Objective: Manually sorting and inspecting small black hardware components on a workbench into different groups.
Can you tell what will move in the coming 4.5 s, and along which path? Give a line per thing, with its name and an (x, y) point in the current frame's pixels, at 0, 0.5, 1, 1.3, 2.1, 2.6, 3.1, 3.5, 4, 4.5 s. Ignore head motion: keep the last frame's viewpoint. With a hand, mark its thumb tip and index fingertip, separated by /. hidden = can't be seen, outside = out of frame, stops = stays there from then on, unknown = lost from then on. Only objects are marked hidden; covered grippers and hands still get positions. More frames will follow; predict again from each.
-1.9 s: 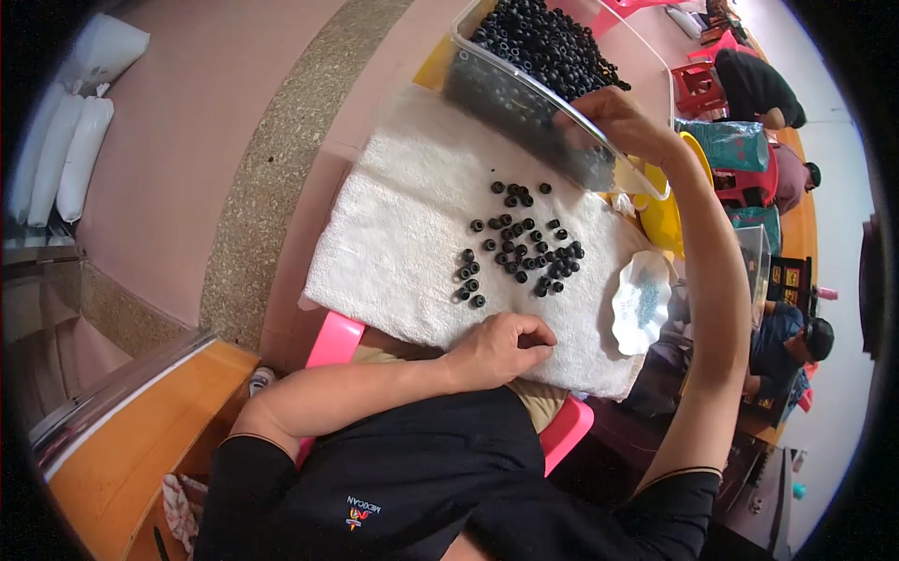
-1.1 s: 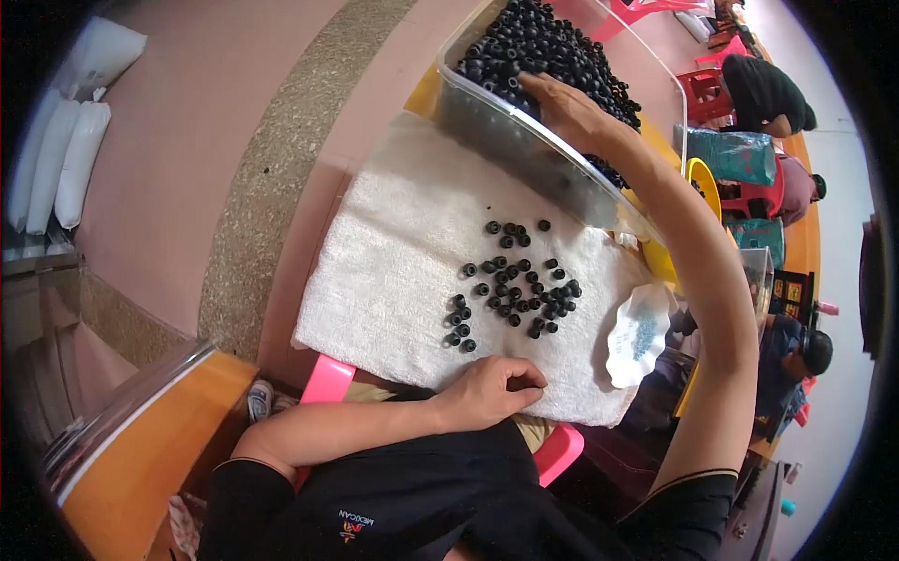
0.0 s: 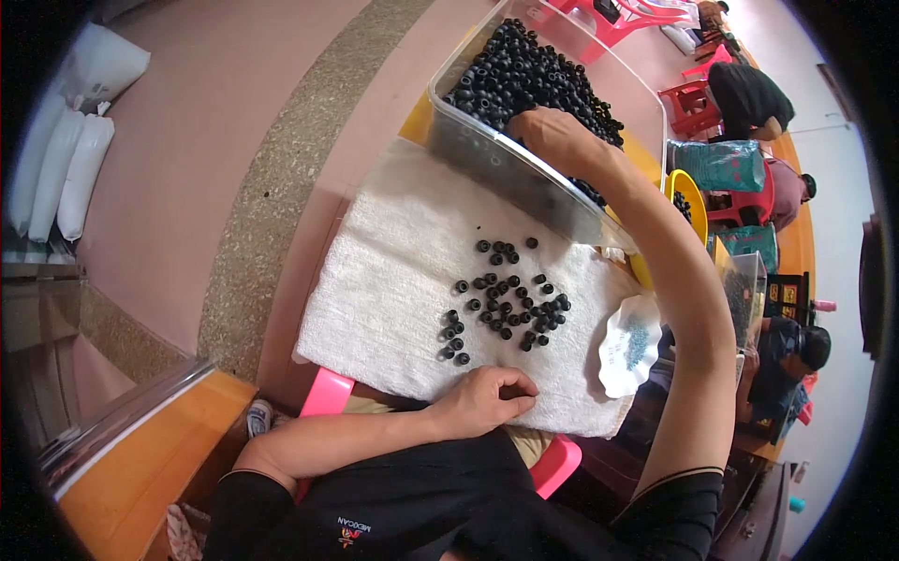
handful of black beads: (517, 132) (514, 123) (507, 128) (508, 129) (487, 122) (509, 129) (552, 119) (555, 119) (558, 134) (517, 104)
right hand: (523, 151)/(526, 144) (520, 150)/(527, 144) (511, 149)/(514, 137) (516, 151)/(515, 139) (502, 147)/(496, 135) (515, 144)/(504, 129) (532, 126)/(547, 123) (535, 121)/(545, 123) (540, 137)/(559, 140) (531, 113)/(522, 107)

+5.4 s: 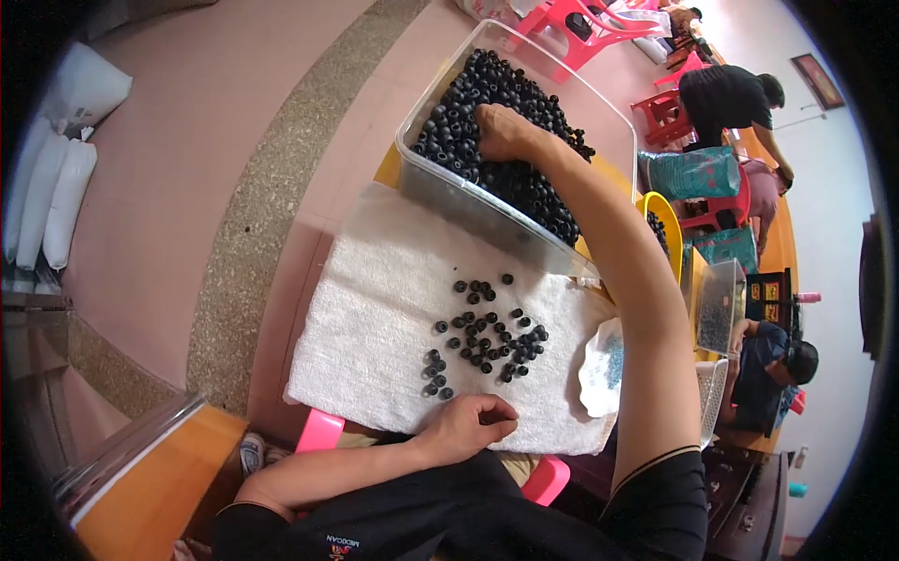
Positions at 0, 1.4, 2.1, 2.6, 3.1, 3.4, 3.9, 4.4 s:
handful of black beads: (480, 132) (521, 130) (508, 126) (506, 121) (509, 126) (520, 131) (533, 130) (540, 156)
right hand: (482, 143)/(486, 136) (512, 148)/(505, 124) (519, 135)/(500, 112) (505, 136)/(505, 121) (519, 140)/(507, 124) (527, 143)/(506, 128) (537, 145)/(528, 118) (547, 163)/(531, 144)

